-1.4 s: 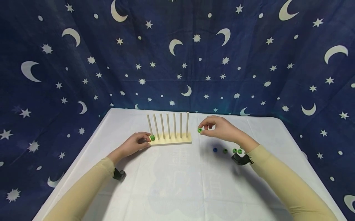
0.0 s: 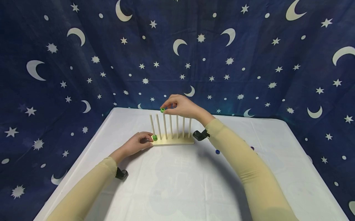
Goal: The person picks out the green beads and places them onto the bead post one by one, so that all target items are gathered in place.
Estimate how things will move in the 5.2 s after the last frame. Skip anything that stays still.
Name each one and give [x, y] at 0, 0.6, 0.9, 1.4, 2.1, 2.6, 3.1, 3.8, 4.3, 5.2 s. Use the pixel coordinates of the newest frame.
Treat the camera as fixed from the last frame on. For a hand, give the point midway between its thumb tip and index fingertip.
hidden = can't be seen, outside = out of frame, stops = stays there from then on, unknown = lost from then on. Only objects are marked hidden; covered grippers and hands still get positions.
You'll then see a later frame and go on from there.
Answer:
green bead: [163, 110] [153, 111] [150, 112] [150, 113] [150, 114] [150, 115] [155, 135] stops
right hand: [163, 111] [153, 112] [151, 112] [150, 113] [150, 113] [151, 115] [153, 113] [179, 108] [206, 117] [235, 146]

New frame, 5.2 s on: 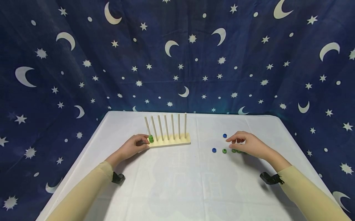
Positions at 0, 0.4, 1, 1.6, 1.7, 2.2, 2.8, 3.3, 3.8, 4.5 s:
green bead: [245, 152] [245, 152] [245, 152] [245, 152] [245, 152] [246, 151] [246, 151] [247, 151] [243, 141] [217, 125]
right hand: [230, 144] [241, 150] [250, 151] [250, 152] [249, 152] [249, 152] [248, 153] [249, 152] [245, 142] [219, 126]

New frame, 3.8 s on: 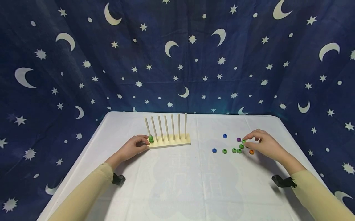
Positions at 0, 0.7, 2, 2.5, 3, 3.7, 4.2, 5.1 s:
green bead: [243, 141] [218, 125] [185, 115] [172, 113] [157, 112] [146, 114] [145, 116] [150, 135]
right hand: [246, 143] [219, 126] [186, 116] [173, 114] [158, 113] [146, 115] [144, 116] [146, 118]

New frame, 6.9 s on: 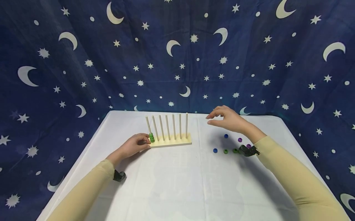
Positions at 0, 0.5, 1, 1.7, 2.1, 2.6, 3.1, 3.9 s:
right hand: [209, 121] [222, 130] [234, 135] [243, 140] [245, 144] [245, 146] stops

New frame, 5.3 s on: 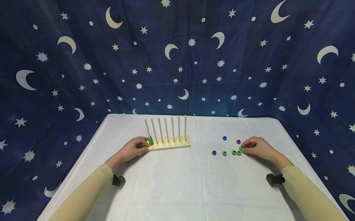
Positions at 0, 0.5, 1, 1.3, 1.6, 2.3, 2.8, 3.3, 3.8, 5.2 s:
green bead: [241, 149] [243, 144] [237, 137] [231, 133] [222, 128] [208, 123] [200, 121] [190, 119] [178, 115] [148, 117]
right hand: [244, 149] [245, 145] [240, 138] [233, 134] [224, 129] [210, 125] [202, 123] [191, 119] [179, 117] [149, 118]

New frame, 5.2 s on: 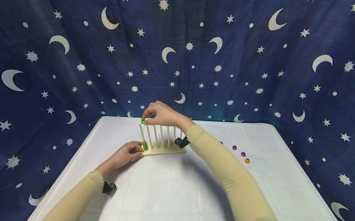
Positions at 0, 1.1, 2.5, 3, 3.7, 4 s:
green bead: [143, 121] [139, 123] [144, 140] stops
right hand: [144, 122] [140, 124] [158, 116] [186, 118] [212, 134] [222, 143]

